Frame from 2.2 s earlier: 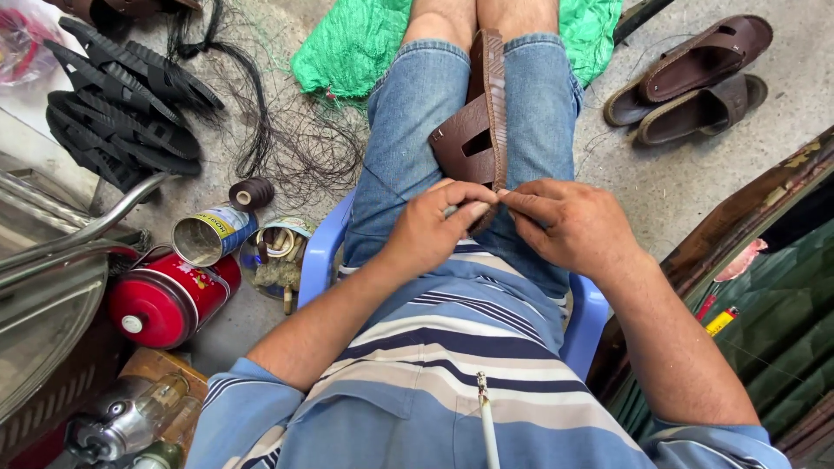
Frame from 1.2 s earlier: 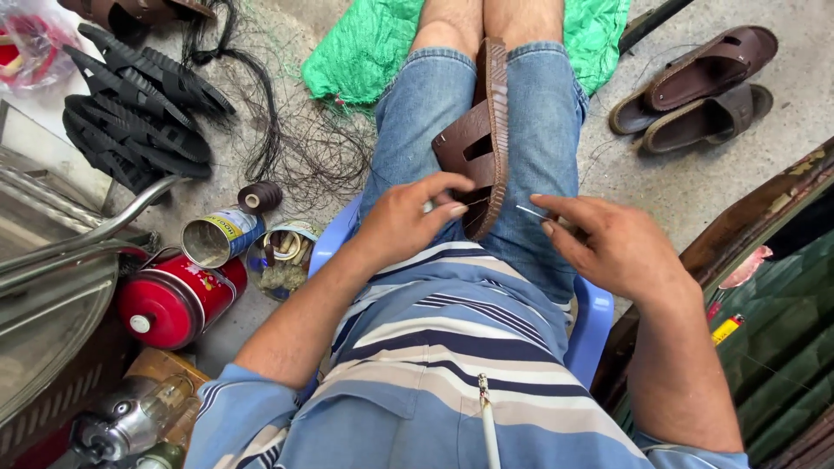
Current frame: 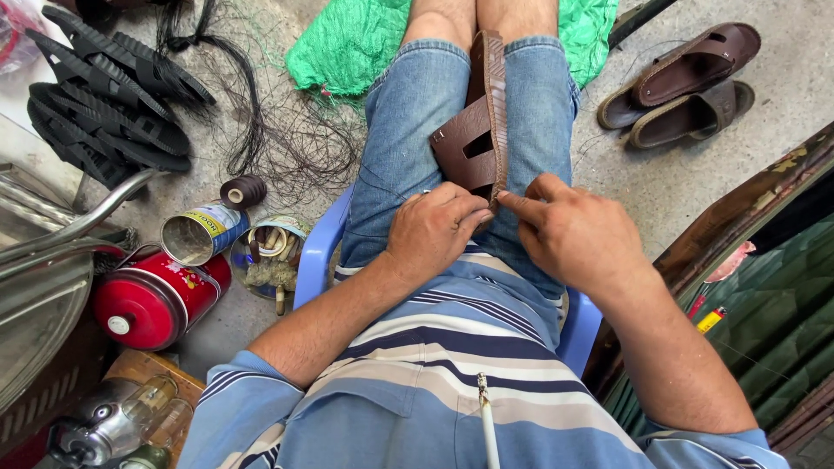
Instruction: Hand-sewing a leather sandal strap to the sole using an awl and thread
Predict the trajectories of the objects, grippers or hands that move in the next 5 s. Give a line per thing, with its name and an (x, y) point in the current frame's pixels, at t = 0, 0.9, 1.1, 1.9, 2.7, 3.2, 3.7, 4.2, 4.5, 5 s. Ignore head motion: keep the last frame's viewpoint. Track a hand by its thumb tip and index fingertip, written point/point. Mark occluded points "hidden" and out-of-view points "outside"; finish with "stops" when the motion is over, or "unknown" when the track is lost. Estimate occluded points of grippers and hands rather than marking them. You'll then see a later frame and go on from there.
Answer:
awl with pale handle: (511, 206) (509, 200) (508, 200) (511, 200) (584, 198) (590, 179) (564, 157) (559, 179) (576, 170) (572, 198)
left hand: (486, 212)/(486, 205) (433, 218)/(435, 214) (407, 234)/(409, 228) (473, 210)/(492, 181) (497, 210)/(501, 170) (474, 204)/(479, 175) (473, 215)/(471, 212) (470, 218)/(469, 217) (469, 214)/(471, 216) (456, 225)/(459, 225)
right hand: (525, 227)/(503, 203) (516, 219)/(505, 202) (514, 216)/(504, 204) (517, 220)/(504, 201) (550, 194)/(553, 186) (565, 177)/(575, 144) (533, 155)/(531, 152) (532, 164)/(546, 160) (538, 166)/(550, 144) (532, 208)/(538, 189)

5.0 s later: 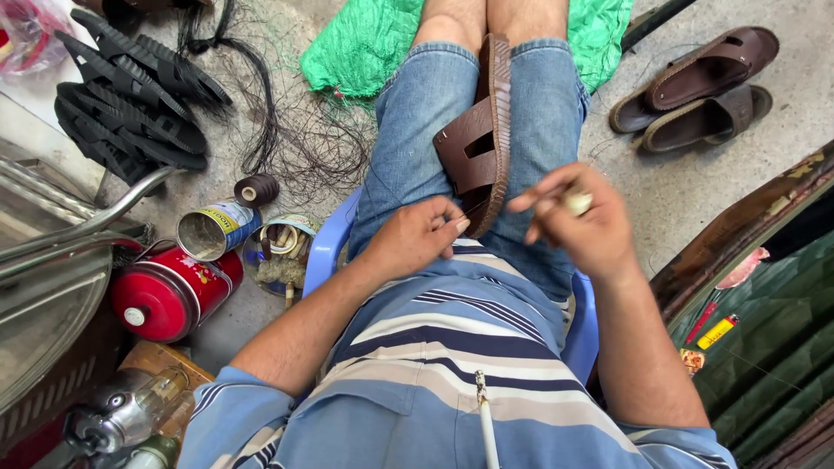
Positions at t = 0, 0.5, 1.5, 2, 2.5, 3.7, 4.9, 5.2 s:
brown leather sandal: (481, 138) (475, 138) (478, 140) (480, 140) (481, 138) (485, 130) (445, 158) (465, 164)
awl with pale handle: (576, 201) (808, 127) (551, 193) (549, 206) hidden (514, 194) (478, 228) (491, 239)
dark sewing thread: (485, 208) (515, 189) (494, 185) (501, 203) (470, 189) hidden hidden (461, 232)
left hand: (461, 226)/(464, 226) (420, 204)/(422, 203) (454, 218)/(472, 199) (459, 218)/(474, 202) (124, 128)/(123, 141) (498, 207)/(502, 199) (469, 258)/(476, 245) (451, 246)/(433, 233)
right hand: (536, 210)/(542, 191) (749, 124)/(767, 121) (515, 197)/(514, 181) (518, 218)/(517, 211) (621, 178)/(608, 153) (529, 210)/(516, 197) (486, 246)/(477, 230) (497, 255)/(489, 244)

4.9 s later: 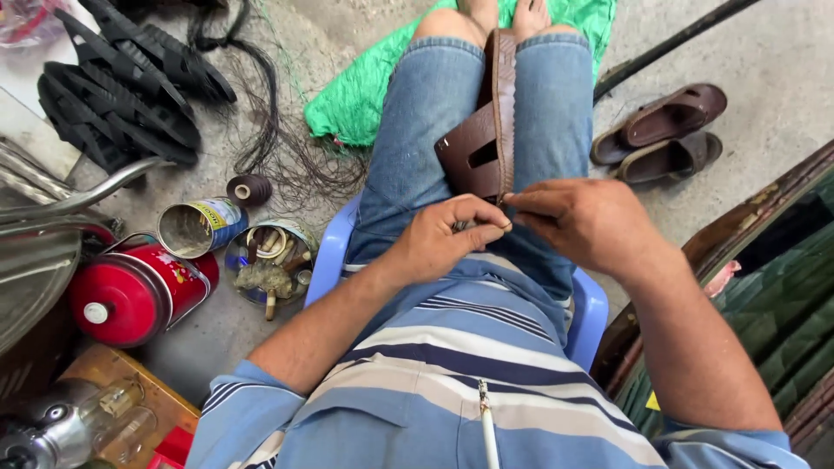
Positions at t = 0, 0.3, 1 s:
brown leather sandal: (485, 135) (496, 149) (492, 145)
dark sewing thread: hidden (484, 215) (569, 184)
left hand: (501, 232)/(507, 220) (474, 228)/(457, 215) (495, 213)/(508, 185)
right hand: (516, 221)/(507, 207) (521, 235)/(513, 225) (647, 224)/(629, 173)

